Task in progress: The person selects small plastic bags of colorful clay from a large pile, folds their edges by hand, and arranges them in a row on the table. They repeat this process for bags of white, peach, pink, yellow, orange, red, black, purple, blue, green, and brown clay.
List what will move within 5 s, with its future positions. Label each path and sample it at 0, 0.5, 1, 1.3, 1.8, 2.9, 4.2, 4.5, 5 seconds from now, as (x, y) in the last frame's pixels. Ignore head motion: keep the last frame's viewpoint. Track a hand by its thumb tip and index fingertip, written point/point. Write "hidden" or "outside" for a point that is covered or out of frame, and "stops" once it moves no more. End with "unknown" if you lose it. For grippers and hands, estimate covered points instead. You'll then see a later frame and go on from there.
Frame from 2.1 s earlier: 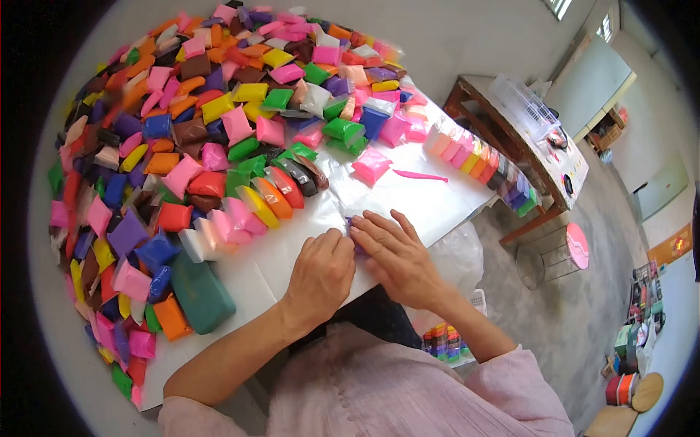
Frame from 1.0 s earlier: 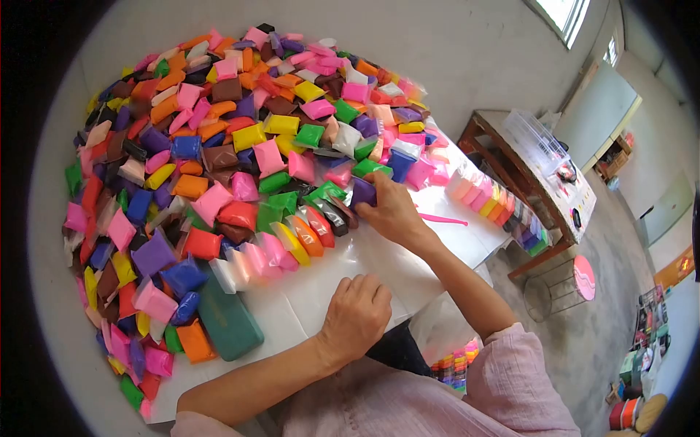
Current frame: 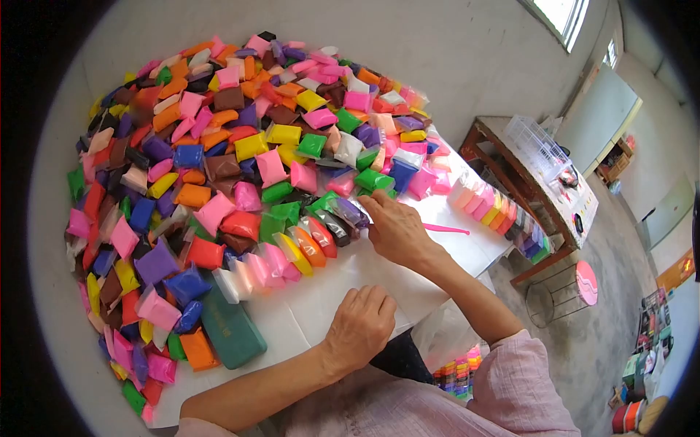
blue clay bag: (402, 174) (399, 174) (406, 262) (397, 284) (392, 281) (408, 226) (365, 207) stops
green clay bag: (367, 157) (367, 157) (367, 157) (367, 157) (367, 157) (367, 157) (367, 157) (367, 160) (386, 159)
left hand: (387, 314)/(385, 311) (386, 315)/(383, 315) (386, 301)/(377, 278) (387, 306)/(381, 298) (383, 305)/(381, 303) (381, 293)/(376, 276) (392, 314)/(397, 306) (392, 319)/(395, 316) (382, 305)/(384, 290)
right hand: (374, 225)/(366, 204) (409, 165)/(412, 158) (422, 242)/(422, 239) (406, 262)/(406, 259) (405, 306)/(418, 302) (408, 247)/(398, 201) (413, 215)/(406, 203) (379, 158)/(368, 147) (405, 157)/(411, 156)

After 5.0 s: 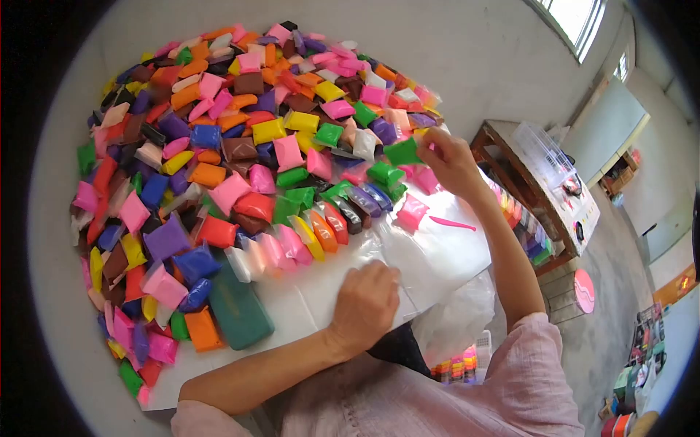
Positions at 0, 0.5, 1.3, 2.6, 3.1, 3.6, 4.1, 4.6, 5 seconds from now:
green clay bag: (402, 152) (397, 268) (400, 271) (404, 270) (404, 272) (394, 275) (397, 276) (397, 274) (411, 272)
left hand: (392, 291)/(395, 277) (389, 284)/(383, 272) (386, 283)/(383, 280) (393, 288)/(388, 287) (389, 291)/(387, 292) (380, 292)/(382, 290) (375, 291)/(377, 289) (377, 295)/(376, 294) (380, 292)/(384, 287)
right hand: (421, 151)/(426, 150) (407, 250)/(408, 248) (408, 251)/(410, 248) (411, 291)/(421, 292) (411, 294)/(424, 297) (400, 300)/(392, 265) (405, 306)/(406, 265) (407, 297)/(413, 296) (415, 224)/(413, 211)

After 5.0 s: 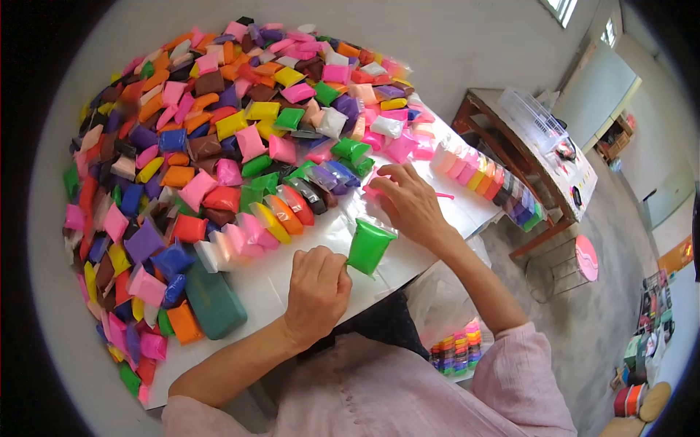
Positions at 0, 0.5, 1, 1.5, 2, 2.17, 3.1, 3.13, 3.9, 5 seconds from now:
green clay bag: (370, 247) (373, 252) (367, 160) (352, 159) stops
bright pink clay bag: (378, 190) (398, 172) stops
large purple clay bag: (142, 241) (142, 241) (142, 241) (142, 241) (142, 241) (142, 241) (142, 241) (142, 241) (134, 223) (165, 233)
light pink clay bag: (147, 287) (147, 287) (147, 287) (147, 287) (147, 287) (147, 287) (147, 287) (147, 287) (129, 265) (142, 276)
red clay bag: (190, 228) (190, 228) (190, 228) (190, 228) (190, 228) (190, 228) (190, 228) (190, 228) (184, 217) (184, 212)
left hand: (343, 271)/(345, 265) (350, 267)/(351, 264) (357, 269)/(358, 254) (353, 274)/(351, 269) (338, 255)/(331, 233) (337, 255)/(327, 233) (223, 320)/(185, 296) (215, 316)/(180, 292) (183, 244)/(189, 226) (240, 310)/(205, 276)
right hand: (382, 197)/(377, 184) (375, 250)/(391, 223) (372, 172)/(363, 132) (366, 167)/(350, 144) (364, 183)/(362, 143) (363, 187)/(362, 145) (264, 305)/(238, 274) (267, 300)/(242, 267) (305, 313)/(284, 294) (278, 280)/(283, 265)

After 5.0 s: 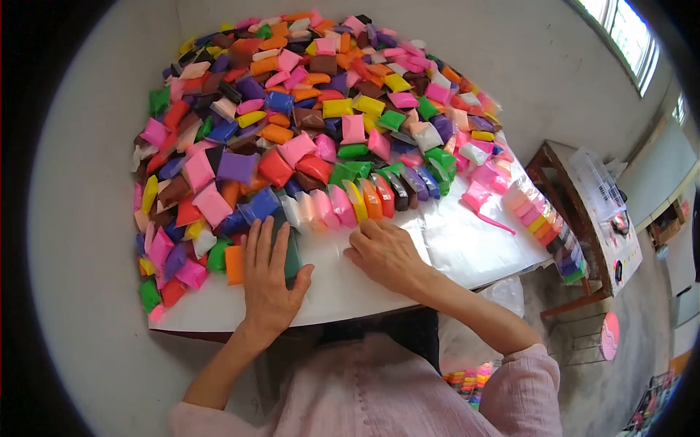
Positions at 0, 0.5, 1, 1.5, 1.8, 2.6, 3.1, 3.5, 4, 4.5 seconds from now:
white clay bag: (427, 137) (427, 137) (427, 137) (427, 137) (427, 137) (424, 131) (399, 258) (384, 269) stops
left hand: (301, 268)/(283, 226) (301, 268)/(279, 222) (299, 269)/(278, 224) (337, 303)/(341, 265) (377, 324)/(396, 299) (370, 312)/(388, 293) (365, 278)/(370, 230) (361, 272)/(362, 264) (364, 276)/(362, 269) (363, 284)/(361, 281)
right hand: (347, 254)/(356, 242) (337, 246)/(339, 235) (320, 248)/(316, 230) (363, 263)/(361, 251) (422, 215)/(422, 208) (423, 152)/(420, 126) (385, 265)/(398, 246) (389, 257)/(390, 245) (383, 293)/(395, 288) (387, 301)/(397, 296)

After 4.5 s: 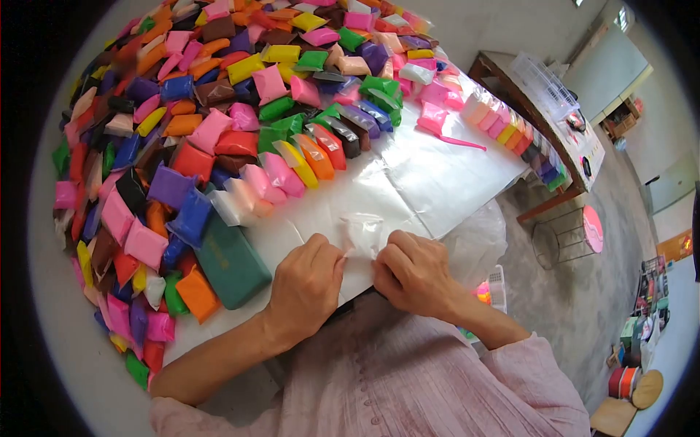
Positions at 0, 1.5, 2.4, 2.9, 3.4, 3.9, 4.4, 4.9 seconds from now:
white clay bag: (362, 234) (344, 232) (343, 229) (344, 235) (293, 241) (256, 255) stops
left hand: (341, 261)/(337, 259) (329, 267)/(327, 265) (330, 263)/(327, 260) (333, 284)/(334, 281) (363, 343)/(364, 336) (368, 346)/(365, 341) (369, 341)/(369, 335) (377, 337)/(375, 331)
right hand: (375, 269)/(384, 260) (359, 279)/(338, 237) (370, 251)/(377, 251) (333, 257)/(367, 229) (309, 269)/(286, 217) (285, 266)/(253, 229) (293, 275)/(277, 226) (361, 45)/(361, 36)

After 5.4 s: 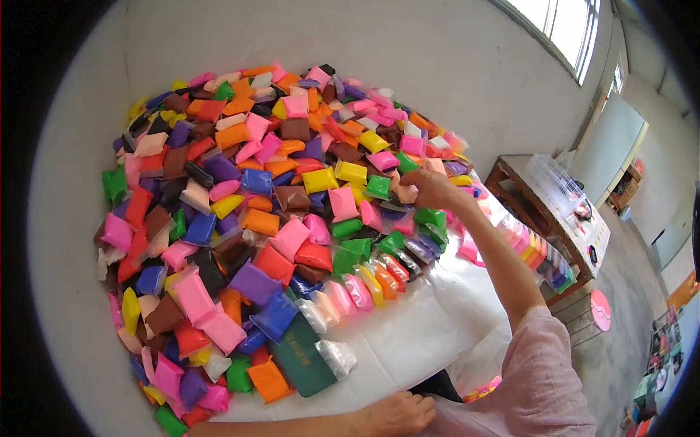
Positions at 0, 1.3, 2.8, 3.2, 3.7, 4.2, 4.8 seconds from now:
peach clay bag: (407, 193) (429, 348) (425, 352) (431, 358) (362, 347) (349, 348) (352, 350)
left hand: (420, 422)/(416, 417) (414, 361)/(411, 357) (408, 375)/(412, 372) (410, 383)/(410, 380) (412, 415)/(410, 412) (408, 423)/(408, 419) (427, 411)/(432, 404)
right hand: (414, 194)/(406, 184) (448, 352)/(438, 345) (434, 369)/(433, 341) (426, 372)/(449, 332) (379, 361)/(362, 322) (370, 363)/(356, 330) (364, 221)/(378, 210)

